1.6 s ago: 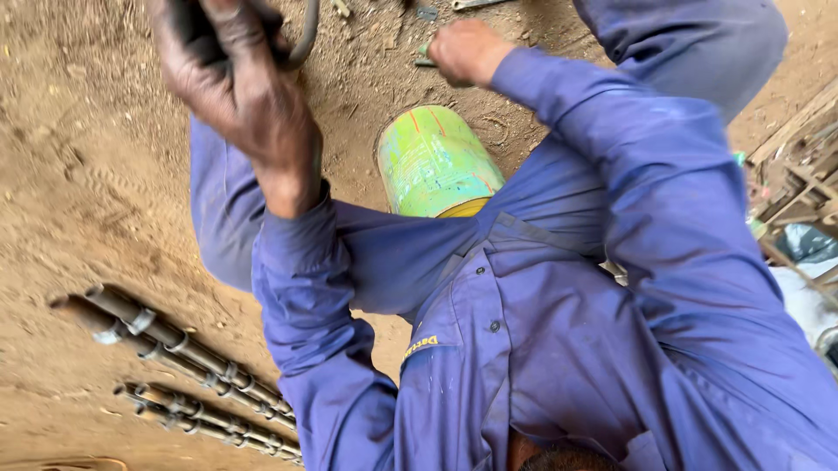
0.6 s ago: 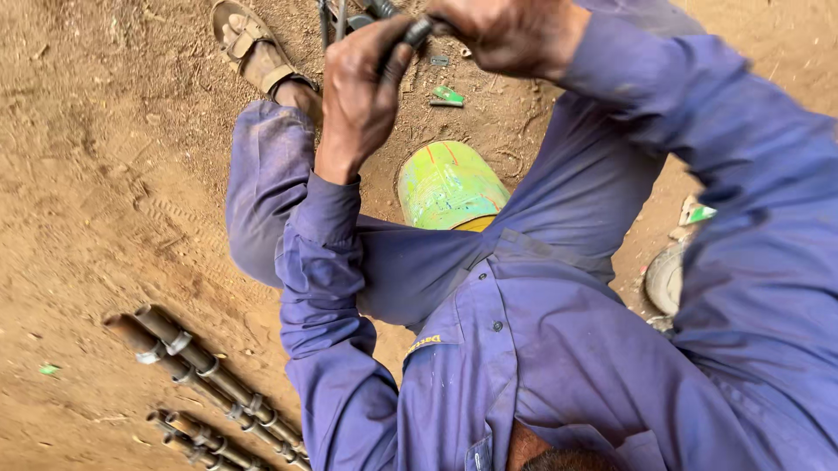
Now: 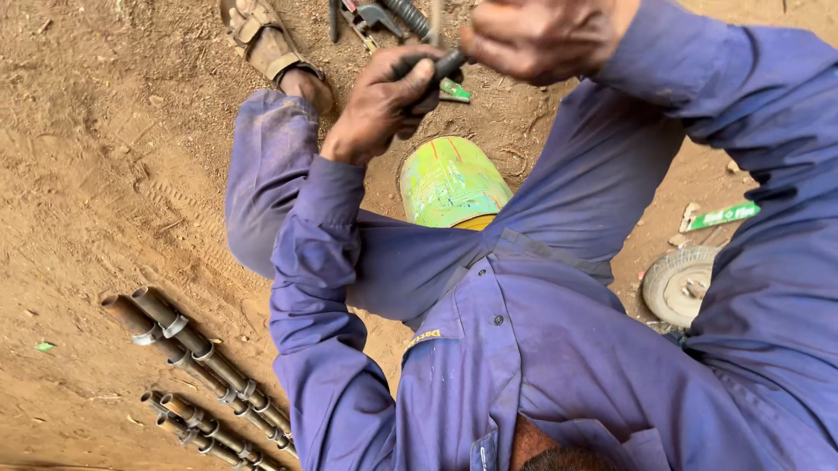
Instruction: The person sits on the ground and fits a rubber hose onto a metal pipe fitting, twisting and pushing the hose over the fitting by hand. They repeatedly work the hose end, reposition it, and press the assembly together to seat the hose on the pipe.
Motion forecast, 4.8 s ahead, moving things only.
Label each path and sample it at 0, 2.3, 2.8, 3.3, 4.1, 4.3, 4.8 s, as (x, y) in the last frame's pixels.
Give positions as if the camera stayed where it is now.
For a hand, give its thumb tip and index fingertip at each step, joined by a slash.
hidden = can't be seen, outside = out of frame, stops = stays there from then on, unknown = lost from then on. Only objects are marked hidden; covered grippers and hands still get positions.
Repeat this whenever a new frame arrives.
black rubber-sheathed cable: (443, 65) (417, 16) (416, 21) (412, 13) outside stops
left hand: (432, 67)/(450, 72) (421, 22)/outside (418, 26)/(416, 9) (416, 19)/(413, 1) outside outside outside

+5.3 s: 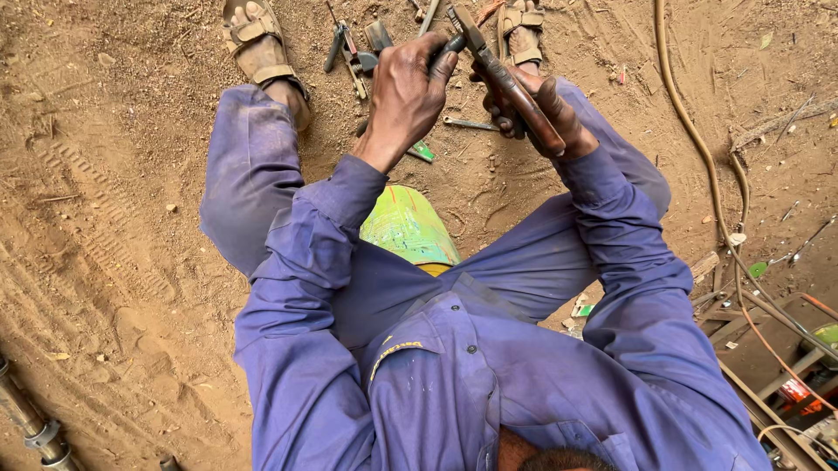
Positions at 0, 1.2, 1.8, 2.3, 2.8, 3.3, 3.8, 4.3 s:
black rubber-sheathed cable: (448, 47) (442, 48) (395, 88) (403, 114) (399, 111) (447, 23) (432, 42) (412, 44)
red-handled pliers: (505, 82) (472, 72) (450, 73) (458, 99) (461, 106) (476, 70) (465, 74) (457, 81)
left hand: (449, 56)/(441, 40) (438, 64)/(424, 52) (484, 94)/(482, 82) (488, 115)/(487, 108) (492, 109)/(475, 112) (458, 60)/(442, 55) (440, 47)/(438, 42) (427, 51)/(430, 59)
right hand: (557, 84)/(478, 73) (464, 110)/(473, 96) (449, 141)/(446, 103) (450, 156)/(447, 146) (440, 157)/(448, 127) (462, 117)/(457, 104) (469, 133)/(454, 66) (467, 135)/(475, 52)

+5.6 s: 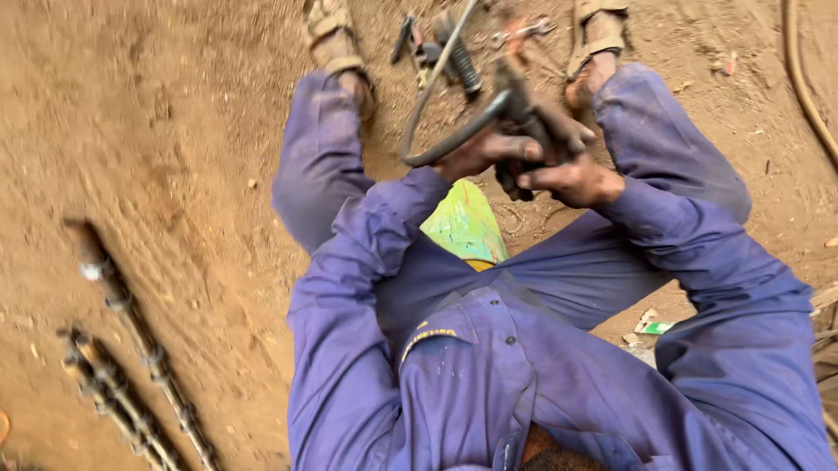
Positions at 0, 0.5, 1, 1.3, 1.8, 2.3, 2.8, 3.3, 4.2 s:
black rubber-sheathed cable: (461, 135) (484, 220) (466, 34) (406, 90) (482, 34) (483, 36) (466, 70) (451, 124) (479, 41)
red-handled pliers: (521, 115) (555, 200) (548, 61) (527, 61) (524, 65) (517, 73) (533, 63) (509, 115) (511, 66)
left hand: (533, 149)/(557, 131) (577, 217)/(555, 213) (540, 97)/(518, 57) (502, 37)/(505, 2) (505, 44)/(494, 43) (498, 50)/(489, 47) (535, 118)/(517, 89) (549, 134)/(538, 123) (494, 43)/(481, 20)
right hand: (527, 176)/(518, 140) (530, 250)/(514, 235) (528, 110)/(524, 105) (513, 125)/(515, 112) (527, 127)/(537, 50) (513, 122)/(524, 100) (520, 121)/(519, 105) (502, 176)/(496, 169) (506, 118)/(508, 106)

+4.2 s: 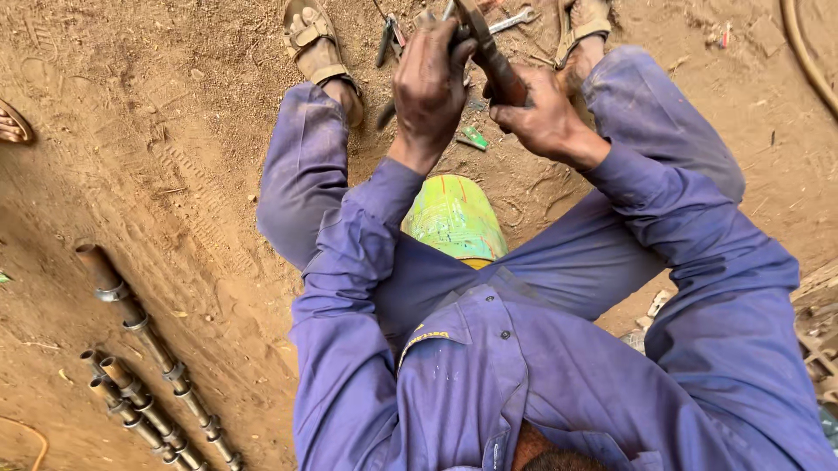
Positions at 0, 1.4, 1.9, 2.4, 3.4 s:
black rubber-sheathed cable: (456, 37) (427, 75) (449, 56) (457, 46) (440, 189)
red-handled pliers: (492, 59) hidden (585, 34) (568, 116) (522, 334)
left hand: (471, 38)/(455, 16) (445, 77)/(447, 83) (455, 56)/(455, 61) (460, 46)/(470, 36) (440, 177)/(447, 155)

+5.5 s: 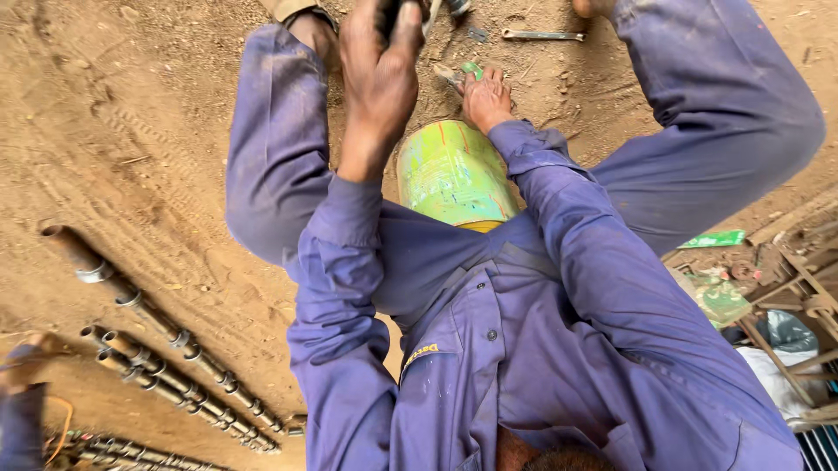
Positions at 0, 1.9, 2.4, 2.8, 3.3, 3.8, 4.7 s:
black rubber-sheathed cable: (393, 13) (391, 65) (431, 95) (445, 105) (469, 81) (481, 78) (480, 76)
red-handled pliers: (458, 81) (485, 86) stops
small razor blade: (477, 34) hidden hidden hidden outside outside (574, 2)
left hand: (408, 7)/(405, 8) (369, 2)/(378, 2) unknown

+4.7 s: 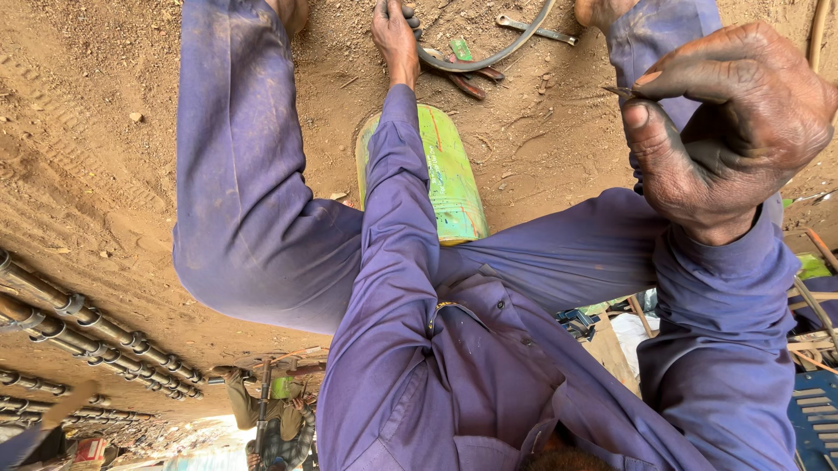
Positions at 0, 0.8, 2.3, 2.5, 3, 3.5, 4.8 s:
black rubber-sheathed cable: (461, 67) (461, 68) outside outside outside outside outside
small razor blade: (619, 90) (608, 61) (663, 32) (656, 29) (660, 32) (667, 33) (669, 23)
left hand: outside outside (629, 16)/(600, 7) (626, 11)/outside (619, 15)/outside outside/(596, 20) (585, 31)/outside
right hand: (638, 108)/(652, 84) (629, 84)/(647, 74) (650, 40)/(693, 45) (648, 39)/(688, 46) (649, 35)/(686, 44) (663, 42)/(695, 45) (673, 34)/(693, 41)

